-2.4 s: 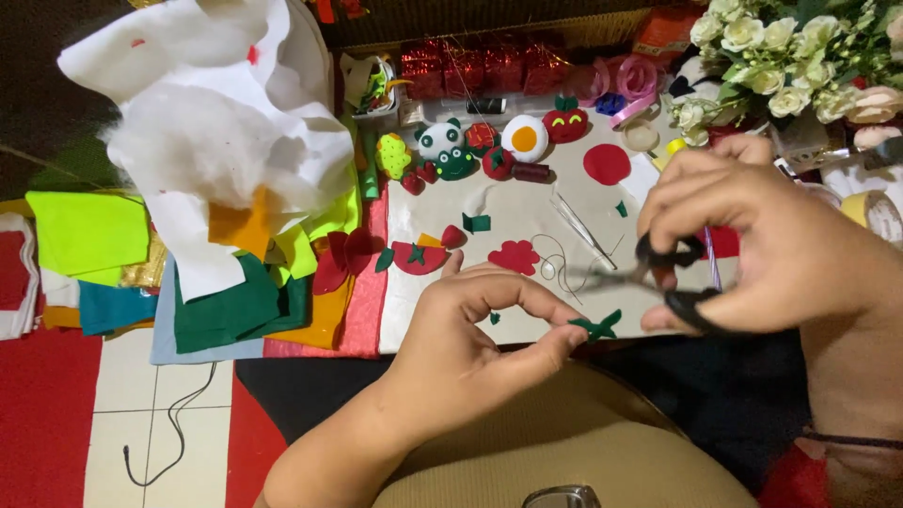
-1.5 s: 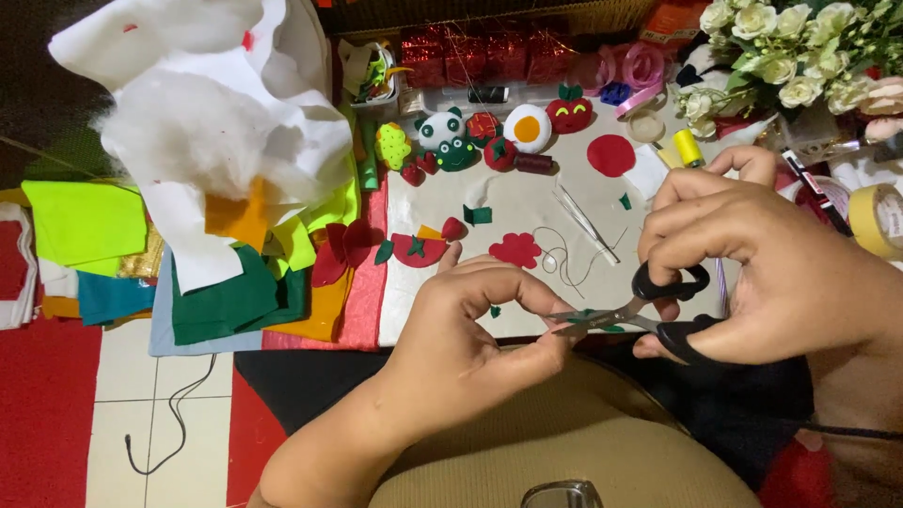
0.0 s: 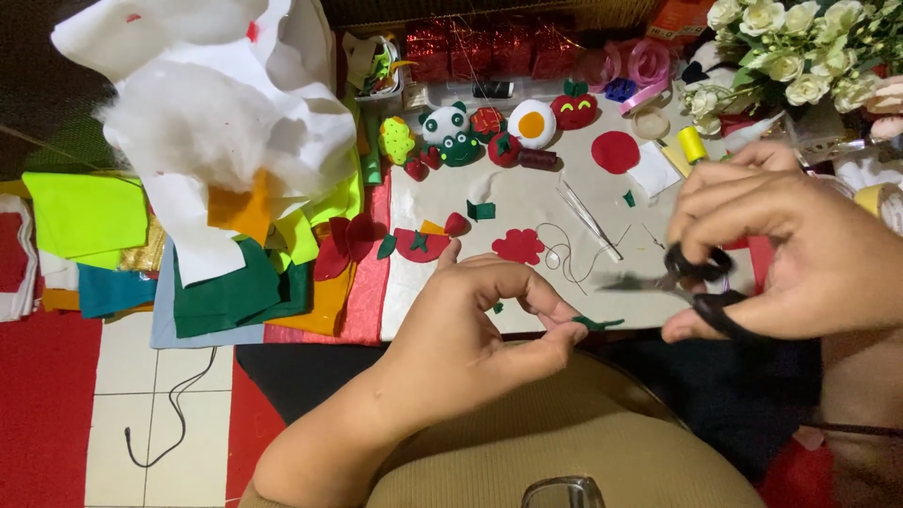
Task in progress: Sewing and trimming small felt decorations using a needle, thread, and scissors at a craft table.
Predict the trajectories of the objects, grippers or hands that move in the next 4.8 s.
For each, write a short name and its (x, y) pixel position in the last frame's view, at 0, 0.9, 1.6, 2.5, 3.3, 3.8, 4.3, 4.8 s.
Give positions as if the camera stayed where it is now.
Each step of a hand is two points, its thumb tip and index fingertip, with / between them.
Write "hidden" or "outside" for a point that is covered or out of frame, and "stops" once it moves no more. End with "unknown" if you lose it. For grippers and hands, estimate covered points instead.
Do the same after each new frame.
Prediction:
black-handled scissors: (674, 286) (753, 237) (731, 236) (679, 208) (649, 231) (680, 301) (679, 278) (690, 289)
green star-shaped felt leaf: (595, 325) (587, 267) (586, 263) (572, 250) (554, 274) (542, 280) (545, 265) (561, 265)
small red felt strawberry: (457, 223) hidden hidden hidden (539, 266) (553, 282) (548, 267) (560, 266)
left hand: (577, 335)/(560, 334) (569, 278)/(550, 212) (558, 286)/(531, 180) (522, 250)/(514, 222) (544, 292)/(549, 279) (547, 301)/(544, 281) (526, 272)/(540, 249) (543, 281)/(538, 249)
right hand: (676, 344)/(706, 286) (638, 289)/(693, 214) (634, 261)/(702, 209) (606, 249)/(635, 198) (580, 278)/(608, 224) (560, 300)/(649, 253) (564, 282)/(645, 237) (565, 300)/(661, 242)

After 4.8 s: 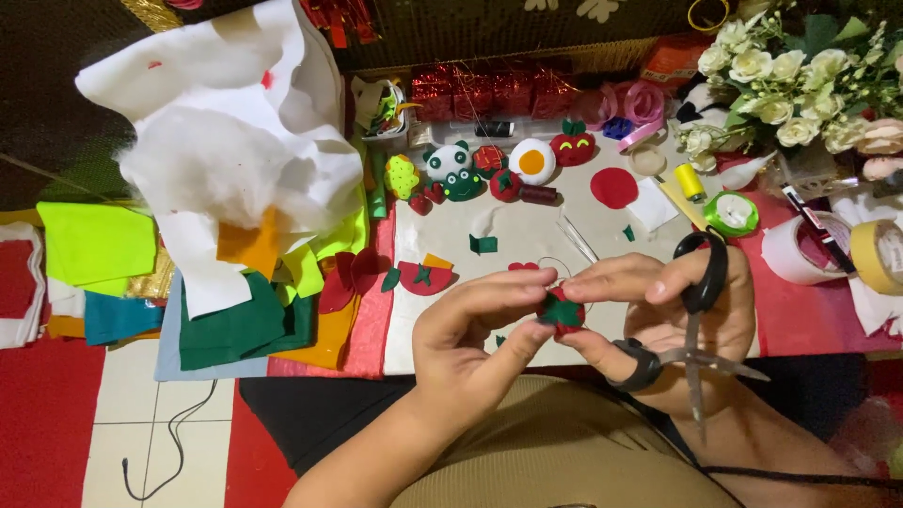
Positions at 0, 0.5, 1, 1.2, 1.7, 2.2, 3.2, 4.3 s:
black-handled scissors: (687, 339) (698, 322) (688, 354) (705, 351) (688, 289) (662, 285) (668, 282) (685, 291)
green star-shaped felt leaf: (562, 312) (567, 317) (555, 292) (559, 291) (456, 266) hidden hidden (479, 268)
small red felt strawberry: (560, 313) (567, 325) (552, 310) (552, 306) (464, 273) (478, 275) stops
dark green rectangular felt scrap: (484, 244) (484, 244) (484, 244) (484, 244) (484, 244) (484, 244) (415, 235) (414, 235)
left hand: (544, 328)/(539, 297) (541, 330)/(563, 321) (563, 325)/(543, 289) (560, 321)/(541, 287) (483, 286)/(468, 263) (488, 281)/(476, 252) (476, 241)/(484, 221) (449, 307)/(453, 303)
right hand: (566, 345)/(657, 291) (575, 350)/(664, 271) (556, 344)/(661, 297) (577, 341)/(680, 291) (660, 316)/(690, 289) (658, 314)/(681, 273) (673, 305)/(693, 280) (634, 311)/(695, 267)

